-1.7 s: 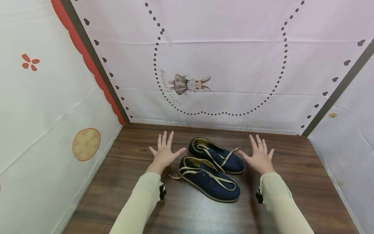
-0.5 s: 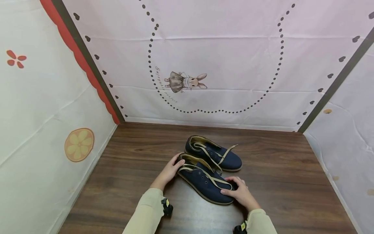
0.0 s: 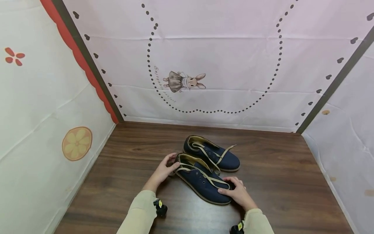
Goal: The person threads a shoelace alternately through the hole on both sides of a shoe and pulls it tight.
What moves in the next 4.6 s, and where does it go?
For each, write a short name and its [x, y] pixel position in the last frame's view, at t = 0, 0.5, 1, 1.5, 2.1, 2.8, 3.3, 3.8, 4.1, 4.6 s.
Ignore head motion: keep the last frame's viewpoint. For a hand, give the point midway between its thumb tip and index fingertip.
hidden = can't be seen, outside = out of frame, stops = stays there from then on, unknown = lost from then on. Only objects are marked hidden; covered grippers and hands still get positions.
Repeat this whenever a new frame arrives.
beige shoelace: [204, 175] [204, 175] [202, 171] [205, 164] [205, 160] [193, 170] [202, 185] [200, 193] [201, 194] [191, 214]
left hand: [171, 157] [171, 161] [174, 165] [172, 163] [159, 158] [124, 154] [192, 165] [189, 171] [190, 170] [189, 181]
right hand: [213, 183] [210, 178] [214, 174] [226, 164] [242, 161] [238, 160] [195, 173] [188, 182] [189, 180] [201, 176]

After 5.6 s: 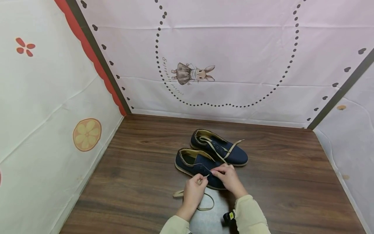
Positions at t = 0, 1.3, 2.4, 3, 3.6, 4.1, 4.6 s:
beige shoelace: [205, 208] [209, 185] [209, 177] [209, 174] [209, 170] [213, 179] [215, 180]
left hand: [199, 178] [199, 168] [197, 156] [198, 164] [184, 156] [197, 151] [200, 152]
right hand: [204, 171] [212, 153] [201, 166] [205, 157] [210, 157] [204, 172] [205, 163]

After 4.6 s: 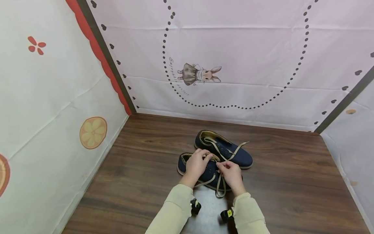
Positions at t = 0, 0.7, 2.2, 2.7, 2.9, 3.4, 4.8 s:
beige shoelace: [219, 182] [218, 180] [215, 167] [215, 166] [214, 170] [213, 175] [208, 180]
left hand: [204, 153] [204, 157] [204, 160] [204, 160] [201, 156] [200, 166] [196, 168]
right hand: [210, 164] [210, 161] [214, 141] [217, 143] [216, 146] [204, 164] [201, 172]

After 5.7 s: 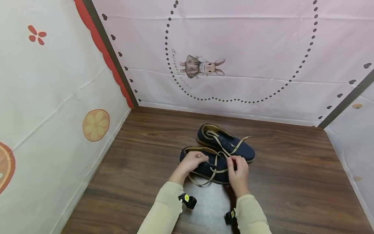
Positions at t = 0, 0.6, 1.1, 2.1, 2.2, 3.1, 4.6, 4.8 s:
beige shoelace: [214, 170] [212, 164] [210, 165] [211, 170] [211, 169] [214, 160] [213, 171] [214, 170]
left hand: [200, 158] [172, 139] [172, 144] [166, 173] unknown
right hand: [217, 159] [214, 165] [211, 166] [211, 166] [211, 166] [200, 168] [216, 156] [215, 153]

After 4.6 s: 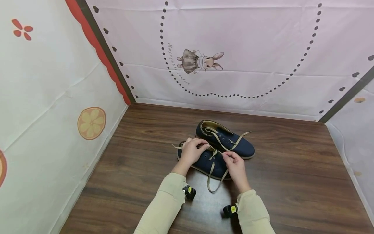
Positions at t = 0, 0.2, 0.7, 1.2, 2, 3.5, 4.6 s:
beige shoelace: [212, 168] [212, 167] [213, 167] [213, 165] [214, 158] [203, 149] [201, 148]
left hand: [201, 144] [201, 146] [200, 148] [196, 147] [188, 139] [170, 147] [182, 138]
right hand: [215, 153] [214, 150] [210, 147] [205, 146] [216, 154] [210, 156] [200, 147]

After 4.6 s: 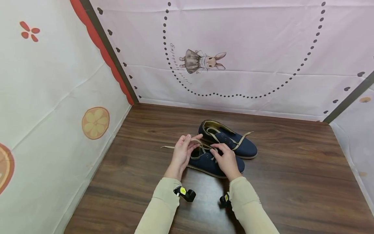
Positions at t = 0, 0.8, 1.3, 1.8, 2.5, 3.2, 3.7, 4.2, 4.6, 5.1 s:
left hand: [184, 137] [197, 145] [195, 148] [198, 149] [194, 144] [176, 136] [177, 142] [169, 151] [183, 147] [192, 154]
right hand: [203, 147] [204, 146] [204, 147] [204, 146] [201, 138] [208, 140] [210, 152] [209, 152] [208, 148] [203, 150]

